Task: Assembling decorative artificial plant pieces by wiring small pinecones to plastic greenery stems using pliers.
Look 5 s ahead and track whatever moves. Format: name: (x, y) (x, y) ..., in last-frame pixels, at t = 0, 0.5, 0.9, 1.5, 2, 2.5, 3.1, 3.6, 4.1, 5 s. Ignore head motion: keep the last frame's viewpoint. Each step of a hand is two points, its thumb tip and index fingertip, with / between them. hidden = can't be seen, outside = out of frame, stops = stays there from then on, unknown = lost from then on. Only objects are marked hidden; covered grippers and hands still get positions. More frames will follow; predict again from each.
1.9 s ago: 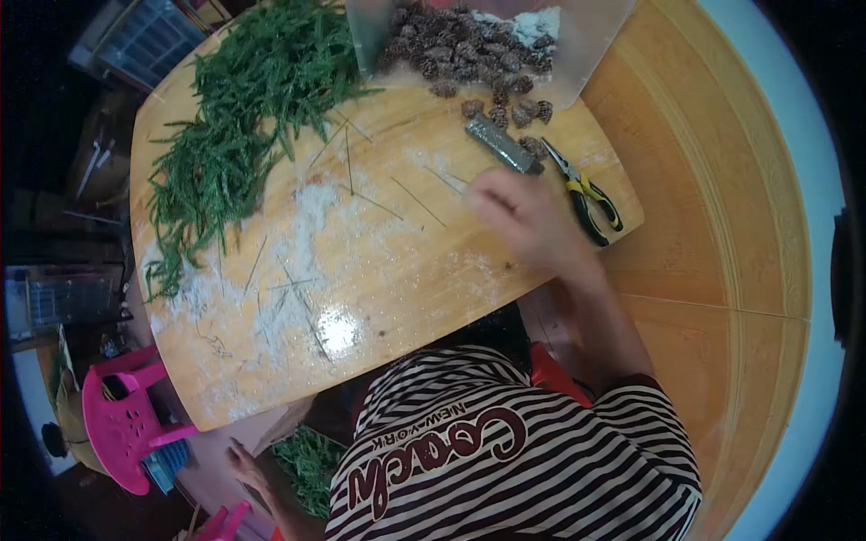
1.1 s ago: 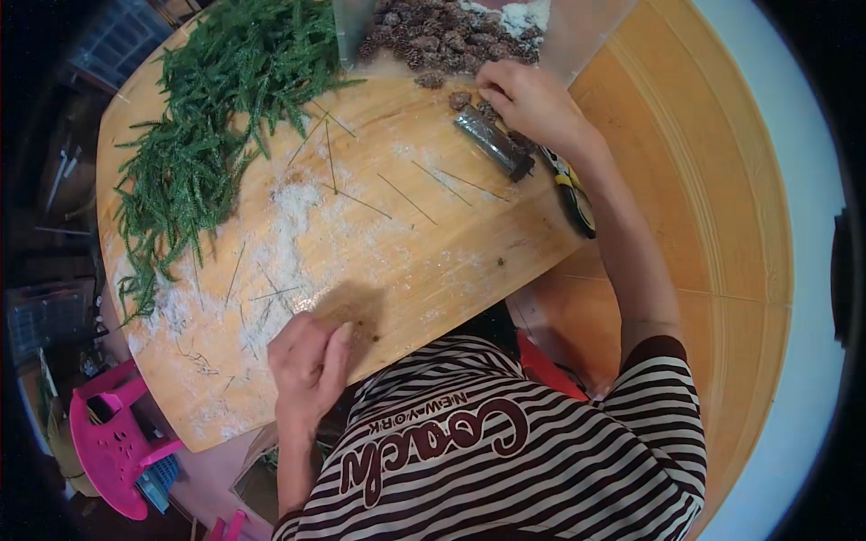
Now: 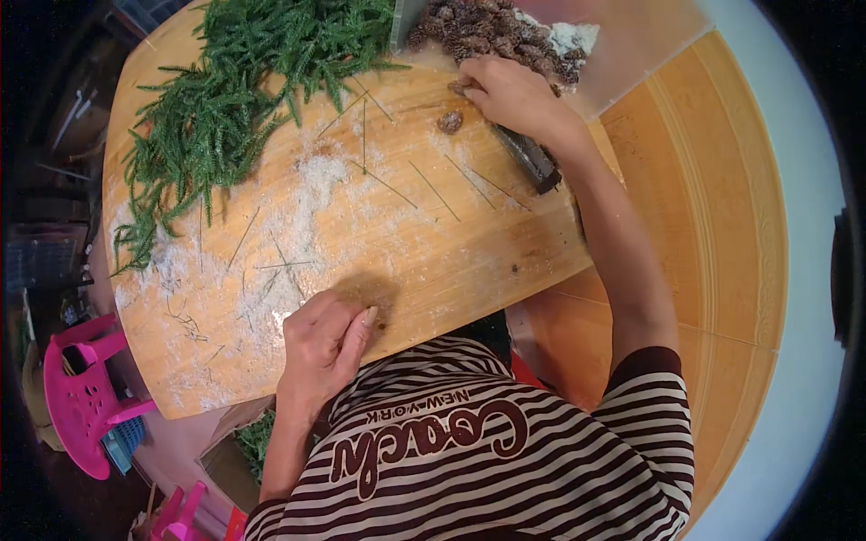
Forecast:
small brown pinecone: (451, 122) (451, 122) (451, 122) (451, 122) (451, 122) (451, 122) (451, 122) (451, 122) (451, 122) (472, 137)
thin green wire: (497, 187) (497, 187) (497, 187) (497, 187) (501, 158) (507, 181) (501, 170) (488, 175) (499, 183) (531, 152)
left hand: (368, 312)/(362, 316) (394, 311)/(385, 313) (416, 299)/(405, 302) (454, 216)/(445, 215) (450, 185)/(443, 192) (469, 189)/(460, 193) (485, 178)/(477, 192) (488, 169)/(484, 189) (445, 120)/(422, 119) (456, 151)/(468, 124)
right hand: (474, 85)/(476, 74) (551, 130)/(559, 129) (523, 188)/(531, 190) (515, 192)/(523, 190) (510, 183)/(514, 182) (528, 219)/(541, 221) (524, 227)/(533, 227) (488, 221)/(492, 218) (513, 222)/(514, 229) (533, 177)/(529, 172)

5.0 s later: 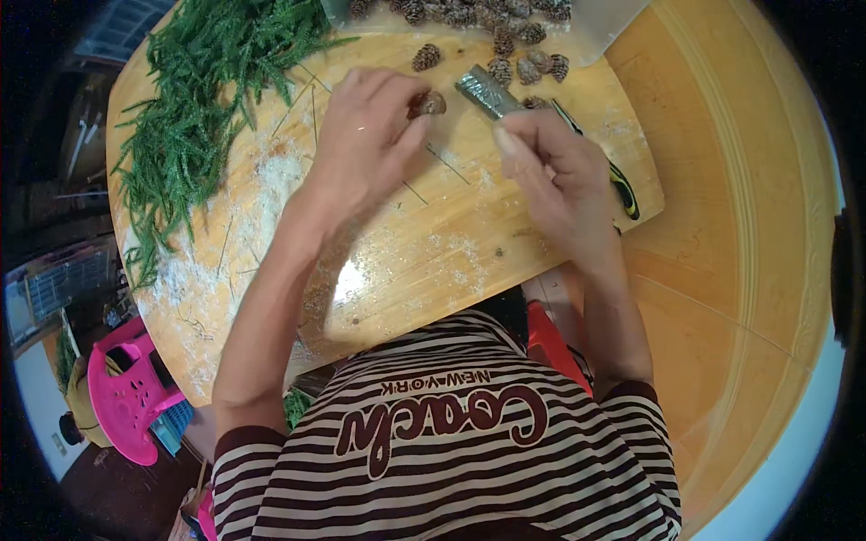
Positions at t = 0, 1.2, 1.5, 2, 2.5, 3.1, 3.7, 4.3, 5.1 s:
small brown pinecone: (428, 104) (358, 217) (356, 227) (363, 228) (361, 237) (370, 259) (410, 245) (407, 258) (433, 292)
thin green wire: (487, 115) (387, 224) (384, 226) (380, 238) (382, 241) (359, 242) (399, 228) (403, 241) (449, 305)
left hand: (417, 122)/(424, 89) (374, 231)/(351, 210) (371, 239)/(347, 223) (371, 244)/(349, 212) (354, 238)/(364, 206) (345, 253)/(370, 227) (412, 250)/(420, 217) (417, 265)/(418, 231) (432, 297)/(443, 272)
right hand: (505, 144)/(500, 137) (409, 244)/(401, 234) (401, 243)/(390, 227) (400, 252)/(373, 216) (400, 257)/(387, 234) (421, 270)/(402, 261) (459, 271)/(451, 269) (455, 276)/(451, 266) (421, 258)/(425, 267)

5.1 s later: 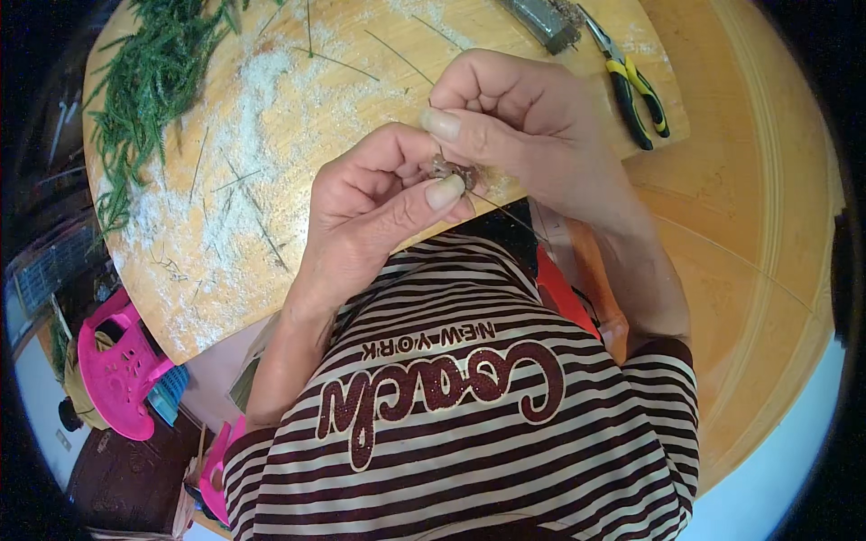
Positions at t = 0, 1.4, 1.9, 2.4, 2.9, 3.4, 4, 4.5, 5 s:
small brown pinecone: (453, 174) (402, 142) (395, 146) (392, 144) (398, 145) (403, 149) (411, 146) (431, 162) (447, 176)
thin green wire: (474, 193) (423, 161) (418, 156) (411, 157) (421, 163) (427, 164) (436, 158) (432, 135) (464, 137)
left hand: (451, 183)/(463, 155) (391, 138)/(416, 110) (388, 155)/(399, 112) (394, 160)/(400, 118) (391, 157)/(405, 114) (392, 156)/(408, 120) (409, 157)/(415, 119) (434, 178)/(441, 142) (462, 194)/(454, 154)
right hand: (438, 125)/(443, 143) (470, 157)/(464, 142) (439, 179)/(443, 159) (435, 188)/(435, 176) (440, 193)/(429, 180) (443, 187)/(449, 180) (454, 181)/(461, 175) (457, 161)/(477, 169) (461, 164)/(478, 172)

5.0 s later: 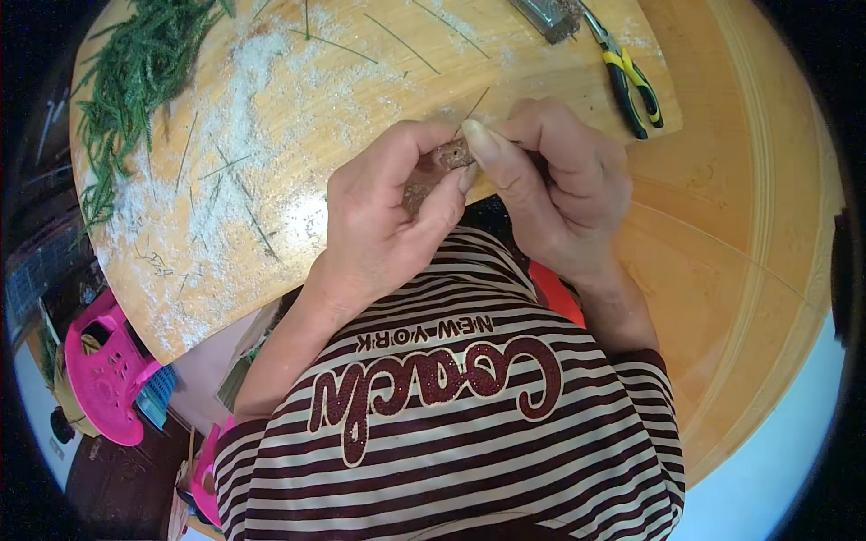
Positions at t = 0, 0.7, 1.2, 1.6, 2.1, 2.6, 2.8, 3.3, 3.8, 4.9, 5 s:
small brown pinecone: (448, 158) (457, 163) (460, 182) (463, 182) (441, 173) (433, 183) (428, 184) (428, 197) (393, 197) (342, 131) (342, 141)
thin green wire: (468, 118) (491, 133) (499, 174) (493, 187) (467, 152) (470, 158) (465, 158) (451, 189) (410, 188) (369, 73) (374, 84)
left hand: (463, 178)/(456, 136) (462, 177)/(460, 147) (475, 200)/(472, 167) (467, 195)/(464, 161) (456, 188)/(456, 156) (447, 195)/(452, 167) (445, 192)/(450, 169) (427, 200)/(448, 188) (392, 207)/(422, 189) (344, 145)/(329, 107) (342, 147)/(328, 99)
right hand: (469, 143)/(486, 151) (500, 147)/(504, 159) (493, 153)/(489, 157) (483, 157)/(494, 160) (469, 172)/(471, 164) (465, 178)/(473, 174) (459, 183)/(468, 179) (462, 195)/(453, 180) (436, 190)/(410, 186) (364, 108)/(407, 112) (364, 127)/(403, 118)

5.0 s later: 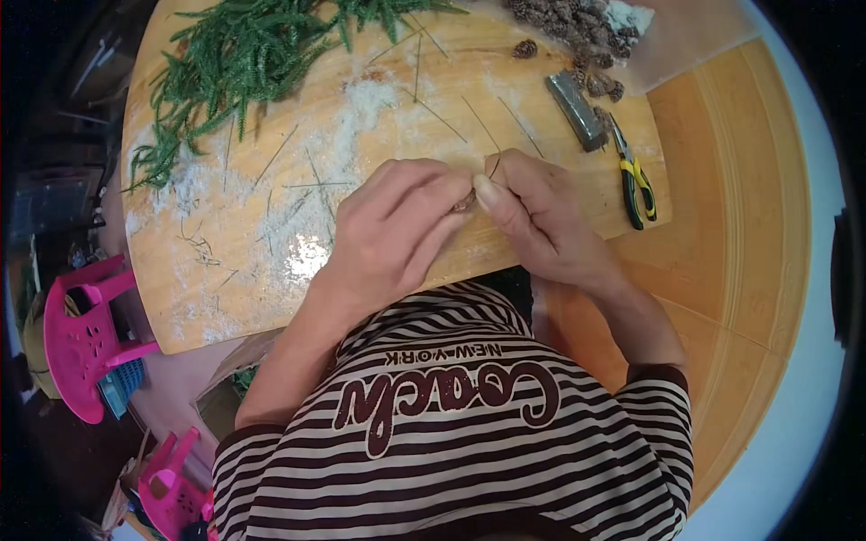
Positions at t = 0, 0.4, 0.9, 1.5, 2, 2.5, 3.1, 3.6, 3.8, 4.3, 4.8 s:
small brown pinecone: (463, 202) (458, 214) (450, 208) (425, 195) (436, 193) (439, 223) (437, 225) (466, 201) (460, 192) (467, 174) (518, 175)
thin green wire: (492, 169) (487, 193) (475, 184) (448, 175) (453, 170) (448, 190) (439, 199) (477, 183) (463, 171) (459, 157) (510, 153)
left hand: (459, 205)/(463, 170) (475, 240)/(471, 215) (467, 223)/(465, 196) (446, 207)/(443, 182) (452, 197)/(438, 173) (443, 194)/(447, 183) (417, 173)/(429, 174) (469, 214)/(466, 195) (468, 213)/(466, 191) (460, 203)/(461, 176) outside
right hand: (476, 196)/(502, 198) (481, 207)/(495, 207) (487, 199)/(511, 204) (505, 181)/(532, 194) (472, 191)/(480, 194) (450, 202)/(456, 197) (458, 192)/(464, 193) (489, 176)/(497, 181) (483, 188)/(478, 178) (473, 184)/(463, 160) (519, 183)/(516, 166)

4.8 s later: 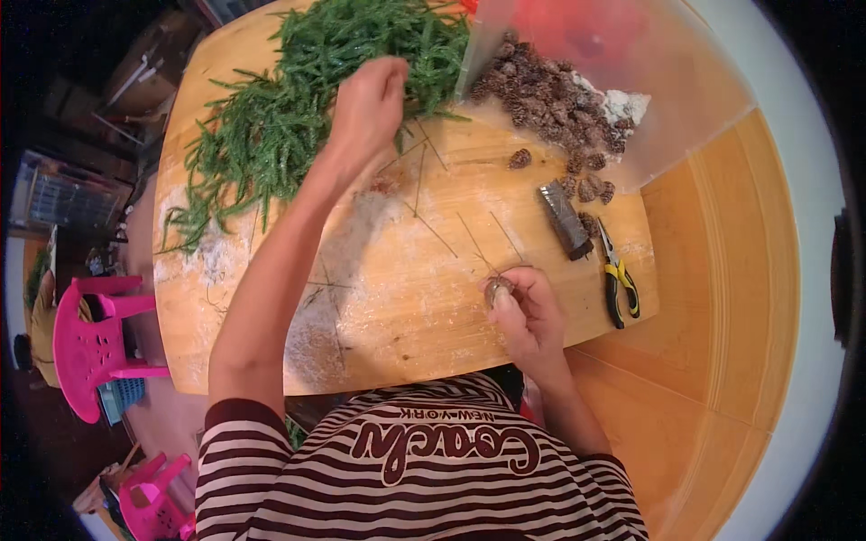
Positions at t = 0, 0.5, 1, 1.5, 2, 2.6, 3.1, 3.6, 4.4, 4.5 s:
small brown pinecone: (498, 289) (495, 292) (453, 257) (482, 268) (508, 286) (476, 300) (499, 293) (486, 299) (476, 310) (495, 315)
thin green wire: (492, 269) (493, 274) (455, 230) (495, 239) (521, 259) (481, 268) (510, 265) (500, 261) (480, 286) (508, 289)
green plastic pine sprig: hidden (404, 89) (419, 228) (435, 251) (415, 267) (436, 297) (455, 287) (452, 278) (437, 291) (437, 292)
left hand: (402, 75)/(403, 67) (391, 88)/(388, 89) (413, 231)/(415, 210) (404, 286)/(413, 258) (383, 270)/(401, 257) (405, 266)/(427, 260) (424, 301)/(432, 270) (429, 298)/(436, 273) (412, 284)/(423, 276) (416, 282)/(430, 275)
right hand: (499, 297)/(497, 281) (496, 299)/(494, 286) (460, 266)/(449, 245) (497, 267)/(484, 245) (518, 282)/(500, 264) (483, 298)/(468, 285) (518, 293)/(497, 271) (508, 288)/(485, 269) (485, 310)/(469, 291) (507, 309)/(495, 288)

